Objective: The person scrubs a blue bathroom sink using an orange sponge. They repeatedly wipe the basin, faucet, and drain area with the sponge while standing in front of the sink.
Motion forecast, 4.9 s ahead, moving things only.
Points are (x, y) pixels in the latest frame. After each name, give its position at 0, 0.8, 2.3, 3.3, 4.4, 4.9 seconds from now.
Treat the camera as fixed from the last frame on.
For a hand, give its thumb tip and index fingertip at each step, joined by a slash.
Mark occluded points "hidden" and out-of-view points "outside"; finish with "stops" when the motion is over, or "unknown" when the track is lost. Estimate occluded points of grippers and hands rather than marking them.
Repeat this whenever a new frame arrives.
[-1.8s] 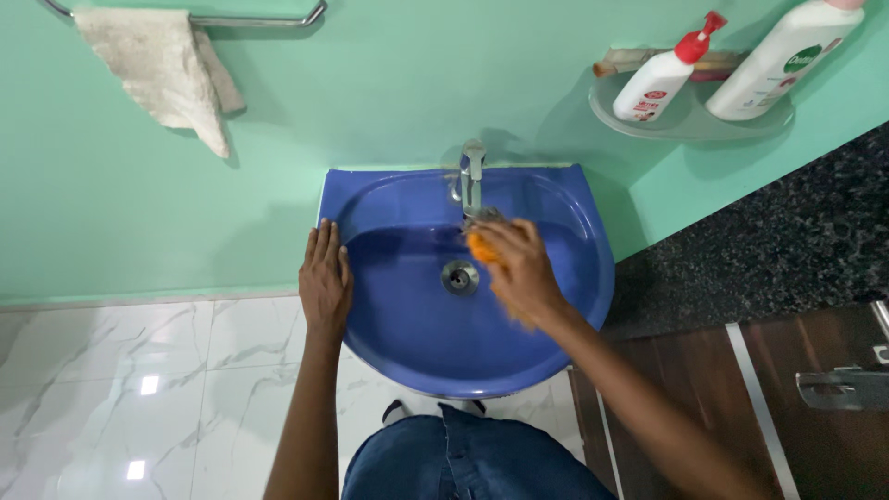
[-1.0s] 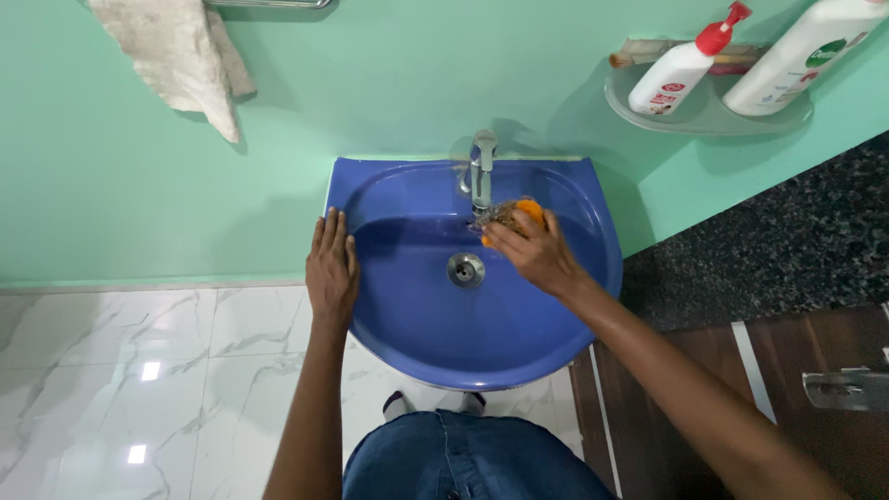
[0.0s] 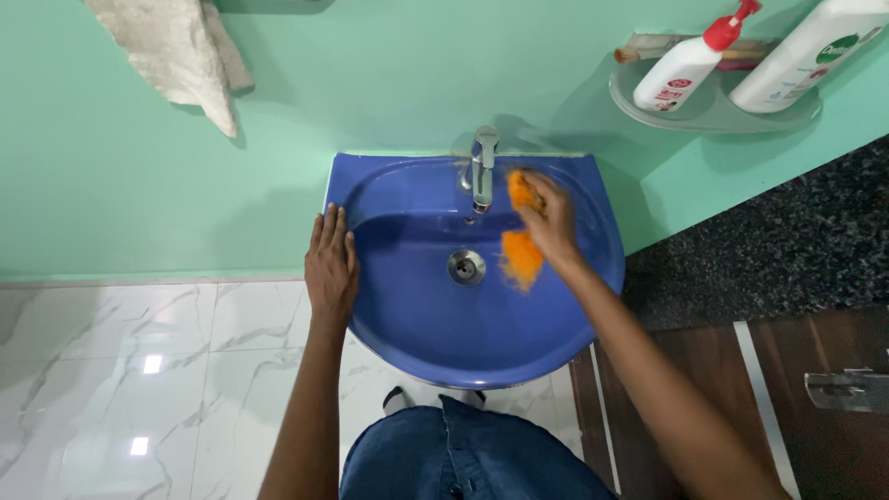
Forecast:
orange sponge with steel wool: (524, 222) (502, 238) (517, 217) (498, 197) (495, 224) (501, 210)
right hand: (521, 209)/(521, 174) (496, 235)/(487, 201) (511, 220)/(508, 180) (497, 208)/(479, 176) (497, 223)/(476, 196) (498, 211)/(486, 186)

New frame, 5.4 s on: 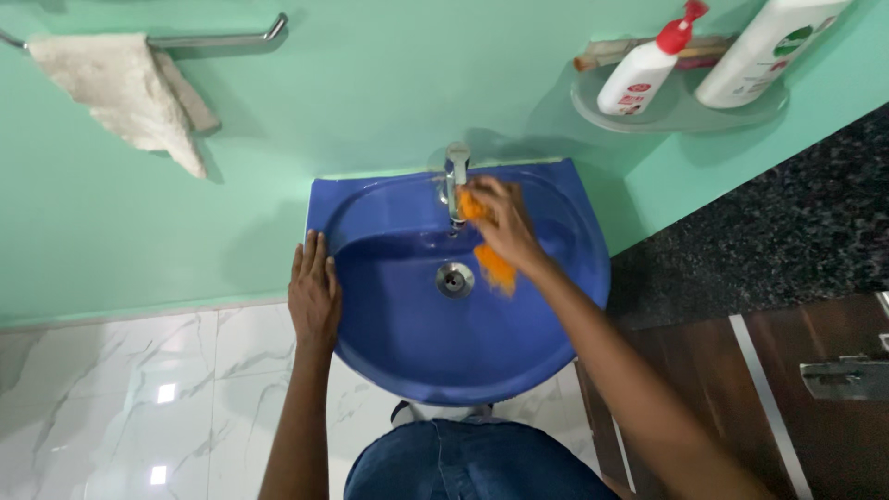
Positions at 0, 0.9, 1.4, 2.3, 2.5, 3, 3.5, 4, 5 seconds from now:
orange sponge with steel wool: (478, 222) (483, 235) (469, 173) (471, 175) (474, 185) (470, 190) (472, 204) (496, 226) (455, 224)
right hand: (476, 221)/(465, 194) (479, 234)/(464, 202) (475, 181)/(453, 147) (478, 183)/(453, 149) (473, 191)/(453, 157) (476, 198)/(454, 162) (475, 205)/(455, 165) (494, 227)/(484, 188) (459, 243)/(440, 204)

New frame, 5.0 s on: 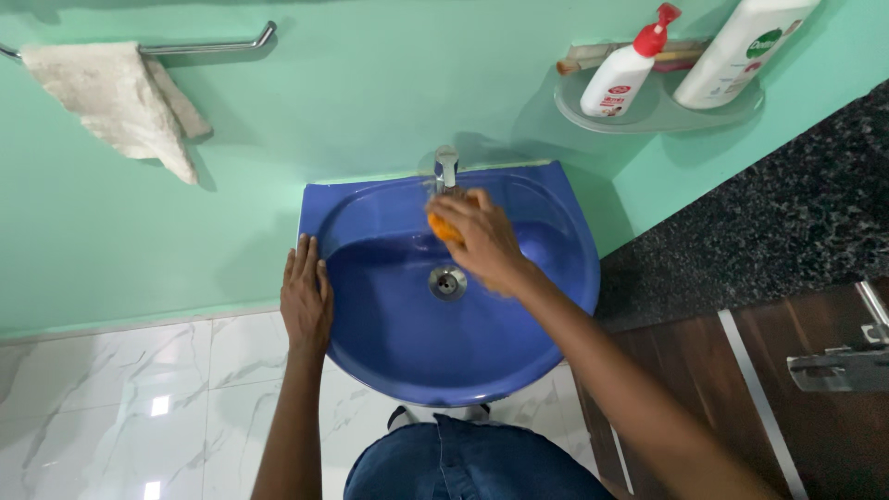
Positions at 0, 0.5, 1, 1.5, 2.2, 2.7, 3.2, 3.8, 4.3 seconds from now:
orange sponge with steel wool: (446, 226) (474, 225) (456, 220) (448, 241) (519, 238) (481, 228) (490, 215) (539, 238) (444, 372)
right hand: (450, 245)/(430, 206) (469, 228)/(459, 190) (455, 232)/(440, 193) (458, 248)/(433, 224) (514, 241)/(521, 203) (482, 236)/(486, 204) (488, 216)/(498, 186) (533, 268)/(541, 218) (445, 382)/(428, 353)

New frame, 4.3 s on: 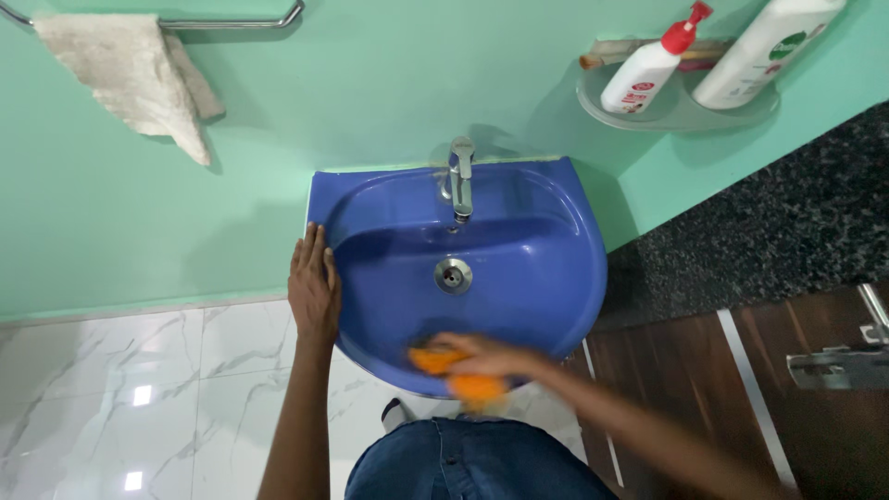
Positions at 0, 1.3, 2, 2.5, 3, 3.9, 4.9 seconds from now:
orange sponge with steel wool: (447, 365) (443, 244) (400, 223) (382, 225) (393, 217) (381, 210) (377, 225)
right hand: (449, 375)/(431, 346) (436, 223)/(430, 222) (404, 259)/(401, 208) (393, 256)/(373, 219) (397, 235)/(382, 225) (380, 238)/(377, 200) (386, 240)/(368, 217)

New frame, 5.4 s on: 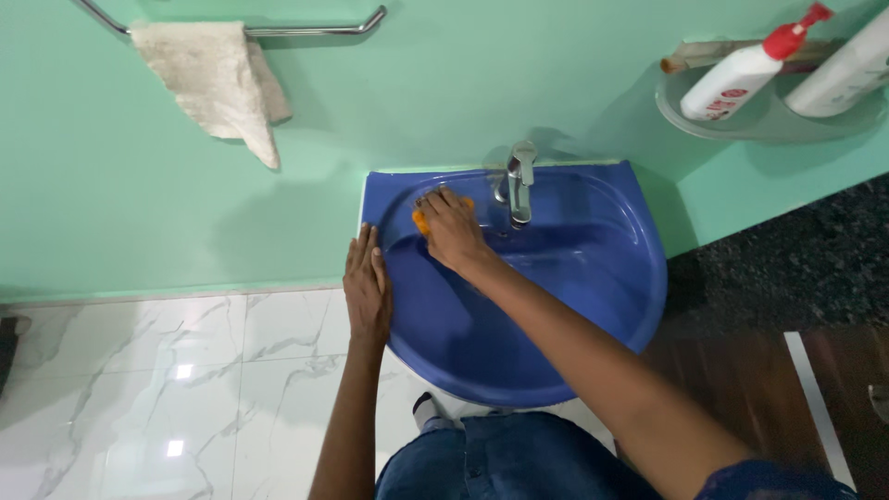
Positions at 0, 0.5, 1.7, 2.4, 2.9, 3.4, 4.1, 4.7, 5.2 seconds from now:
orange sponge with steel wool: (428, 214) (439, 215) (420, 324) (540, 350) (450, 392) (419, 380) (561, 350) (618, 289) (607, 264)
right hand: (435, 233)/(421, 202) (442, 233)/(434, 197) (405, 316)/(391, 289) (502, 363)/(496, 355) (446, 417)/(431, 398) (430, 412)/(405, 394) (539, 366)/(532, 353) (582, 307)/(579, 284) (594, 283)/(587, 275)

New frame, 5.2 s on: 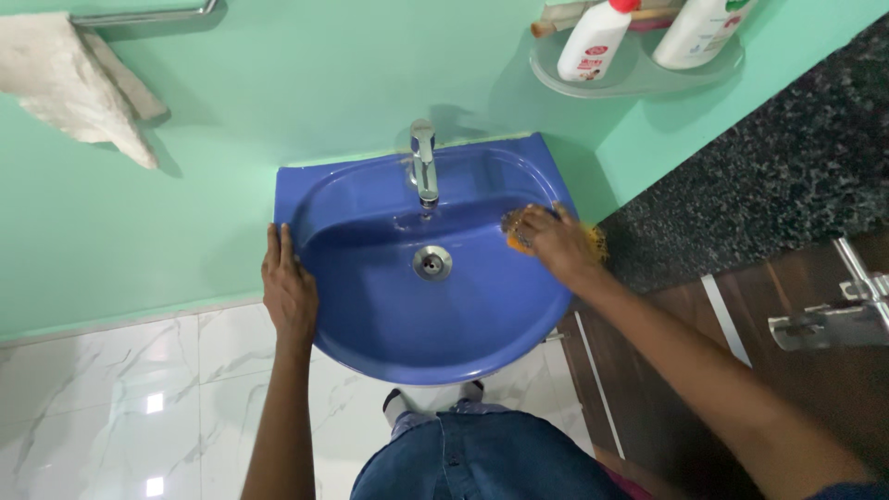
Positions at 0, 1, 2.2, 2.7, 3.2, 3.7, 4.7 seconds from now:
orange sponge with steel wool: (525, 232) (491, 241) (479, 171) (464, 168) (452, 179) (475, 178) (387, 219)
right hand: (515, 251)/(509, 245) (506, 245)/(495, 227) (479, 195)/(482, 172) (468, 184)/(476, 151) (462, 191)/(461, 157) (475, 188)/(482, 161) (396, 236)/(389, 207)

